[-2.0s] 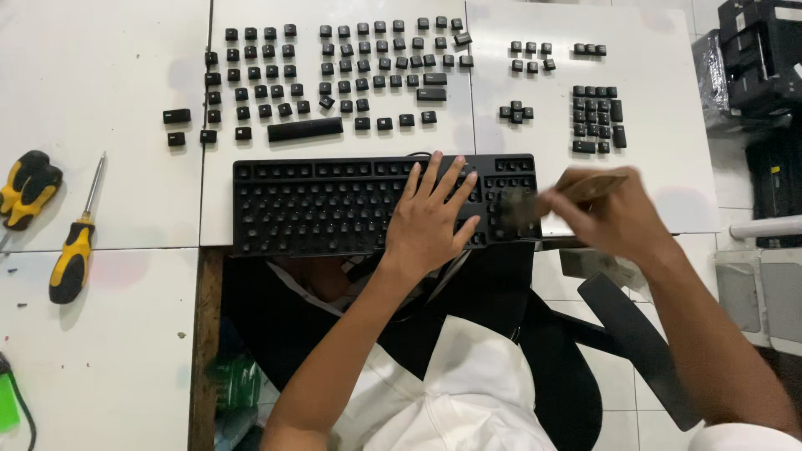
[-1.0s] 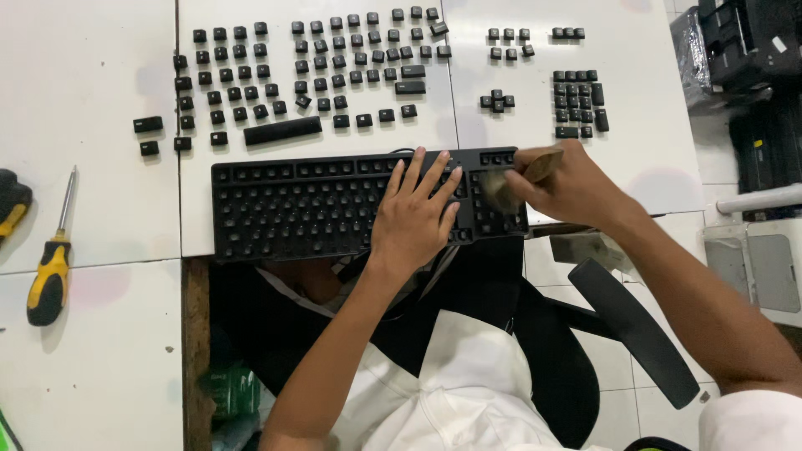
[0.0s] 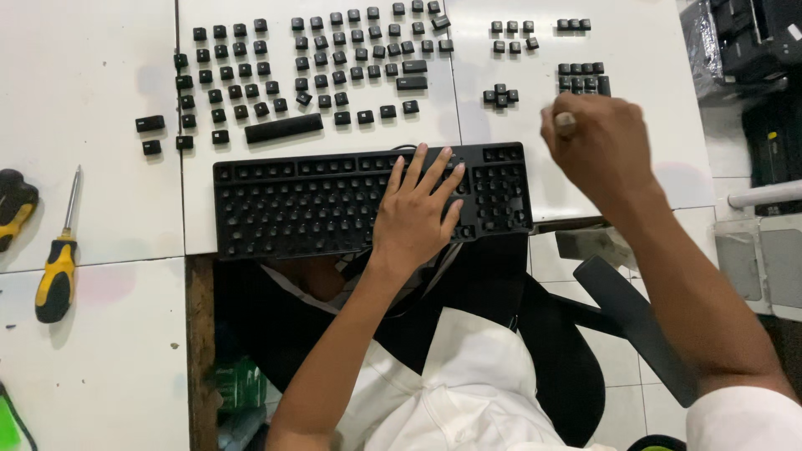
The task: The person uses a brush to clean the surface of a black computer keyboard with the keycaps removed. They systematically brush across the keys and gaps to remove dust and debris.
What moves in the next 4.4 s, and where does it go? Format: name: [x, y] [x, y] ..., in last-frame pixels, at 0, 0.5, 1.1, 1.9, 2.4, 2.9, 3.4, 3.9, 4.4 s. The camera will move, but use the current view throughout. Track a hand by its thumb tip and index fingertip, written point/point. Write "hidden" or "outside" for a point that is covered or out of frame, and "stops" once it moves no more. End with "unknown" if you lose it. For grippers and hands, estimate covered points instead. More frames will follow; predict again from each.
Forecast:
wooden-handled paintbrush: [565, 125] [524, 182] [545, 176] [507, 165] [472, 171] [480, 184] [497, 229] [473, 171] [444, 175]
left hand: [461, 201]/[462, 169] [454, 196]/[462, 168] [454, 196]/[463, 168] [446, 200]/[440, 145] [444, 251]/[413, 163] [430, 249]/[413, 163] [429, 248]/[415, 162] [420, 259]/[390, 160] [410, 249]/[383, 161]
right hand: [547, 109]/[558, 132] [502, 175]/[517, 192] [521, 181]/[538, 196] [487, 159]/[499, 175] [447, 173]/[474, 189] [460, 178]/[474, 193] [470, 228]/[492, 246] [444, 166]/[461, 172] [425, 175]/[444, 186]

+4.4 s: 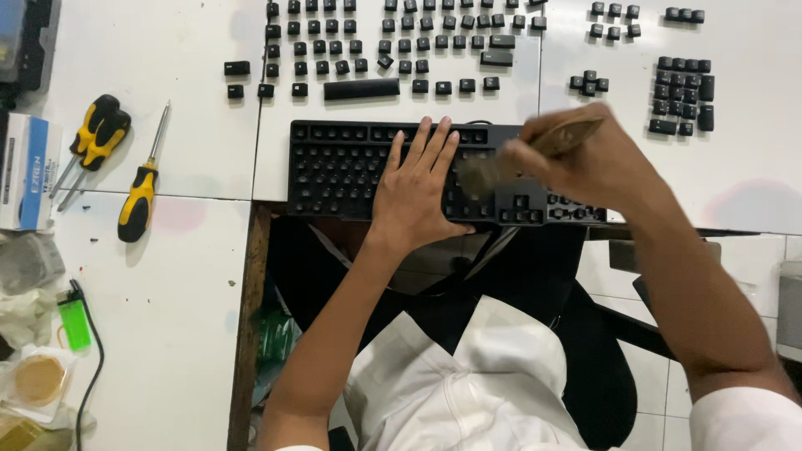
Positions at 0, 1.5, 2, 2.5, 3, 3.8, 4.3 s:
wooden-handled paintbrush: [526, 154] [504, 152] [496, 186] [491, 180] [480, 189] [461, 159] [436, 181]
left hand: [467, 228]/[458, 134] [481, 215]/[459, 136] [425, 219]/[412, 148] [426, 219]/[410, 146] [423, 218]/[410, 147] [412, 214]/[394, 131] [375, 215]/[355, 144]
right hand: [506, 151]/[523, 166] [476, 143]/[496, 158] [471, 175]/[485, 196] [472, 170]/[484, 192] [454, 184]/[473, 204] [436, 154]/[455, 163] [414, 168]/[431, 196]

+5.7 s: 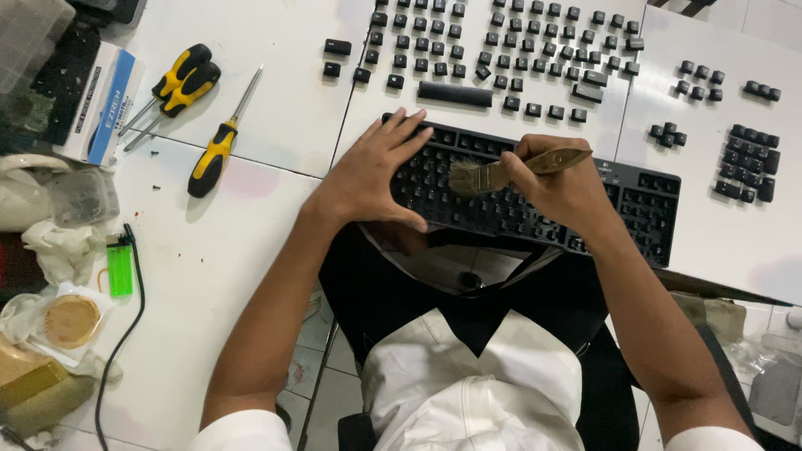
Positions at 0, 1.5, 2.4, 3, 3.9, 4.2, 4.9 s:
wooden-handled paintbrush: [516, 169] [459, 174] [445, 152] [467, 208] [520, 216] [518, 231] [458, 128]
left hand: [431, 236]/[433, 132] [396, 225]/[394, 105] [397, 225]/[393, 105] [399, 224]/[397, 108] [454, 235]/[472, 186] stops
right hand: [502, 150]/[511, 177] [450, 157]/[458, 176] [427, 133]/[435, 158] [452, 201]/[460, 219] [504, 207]/[512, 221] [500, 221]/[507, 239] [452, 123]/[458, 133]

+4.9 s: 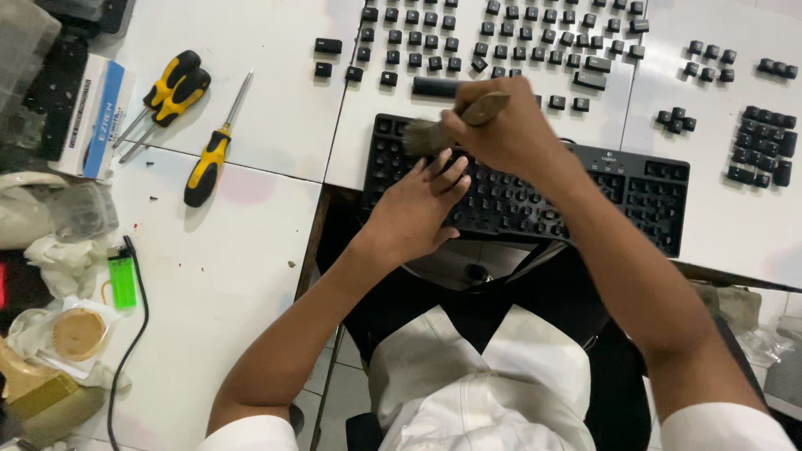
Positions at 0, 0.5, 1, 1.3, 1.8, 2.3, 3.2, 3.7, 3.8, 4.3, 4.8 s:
wooden-handled paintbrush: [454, 124] [607, 196] [606, 205] [618, 194] [597, 211] [570, 212] [647, 221] [701, 195] [671, 188] [565, 188] [572, 186]
left hand: [454, 233]/[467, 182] [474, 230]/[467, 178] [476, 230]/[467, 180] [477, 230]/[467, 180] [476, 230]/[468, 182] [468, 235]/[468, 182] [477, 233]/[479, 186] [478, 234]/[480, 186] [478, 235]/[481, 185] [493, 236]/[497, 178] [493, 237]/[497, 179]
right hand: [447, 119]/[453, 129] [590, 190]/[594, 204] [589, 208]/[591, 217] [602, 187]/[602, 200] [575, 204]/[585, 229] [547, 196]/[562, 228] [631, 206]/[630, 227] [706, 170]/[695, 183] [665, 186]/[667, 174] [552, 203]/[554, 175] [556, 209]/[557, 179]

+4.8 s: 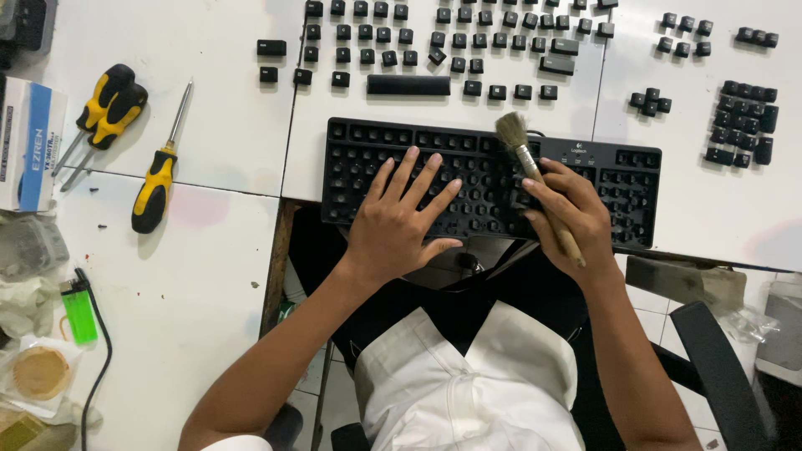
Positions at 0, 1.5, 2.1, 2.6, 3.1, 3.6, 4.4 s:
wooden-handled paintbrush: [539, 185] [536, 190] [539, 188] [540, 188] [563, 185] [515, 190] [362, 191]
left hand: [462, 242]/[461, 182] [447, 57]/[433, 40] [441, 70]/[440, 49] [449, 71]/[452, 47] [404, 242]/[404, 190] [380, 230]/[349, 133] [379, 235]/[319, 120]
right hand: [524, 210]/[523, 180] [531, 206]/[528, 184] [532, 204]/[532, 181] [535, 205]/[533, 181] [562, 192]/[556, 166] [520, 183]/[513, 181] [336, 186]/[362, 207]

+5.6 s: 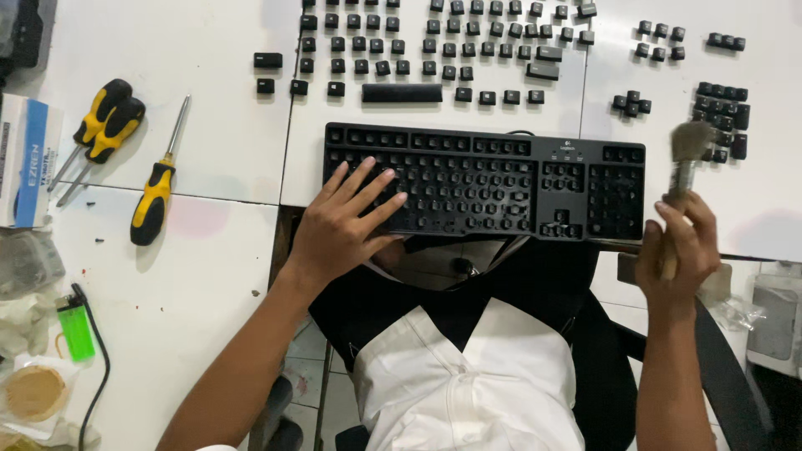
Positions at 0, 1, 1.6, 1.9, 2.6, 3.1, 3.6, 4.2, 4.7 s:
wooden-handled paintbrush: [679, 198] [582, 201] [584, 205] stops
left hand: [401, 234]/[404, 196] [396, 238]/[392, 196] [399, 233]/[393, 196] [395, 232]/[394, 194] [388, 222]/[345, 146] [394, 179]/[332, 104] [317, 129]/[290, 94] [317, 136]/[331, 118] [320, 134]/[332, 125]
right hand: [655, 222]/[658, 206] [565, 217]/[562, 204] [582, 228]/[581, 199] [581, 225]/[582, 197] [583, 222]/[583, 199] [583, 223]/[582, 200] [583, 223]/[582, 199] [582, 229]/[584, 205] [582, 230]/[584, 208]

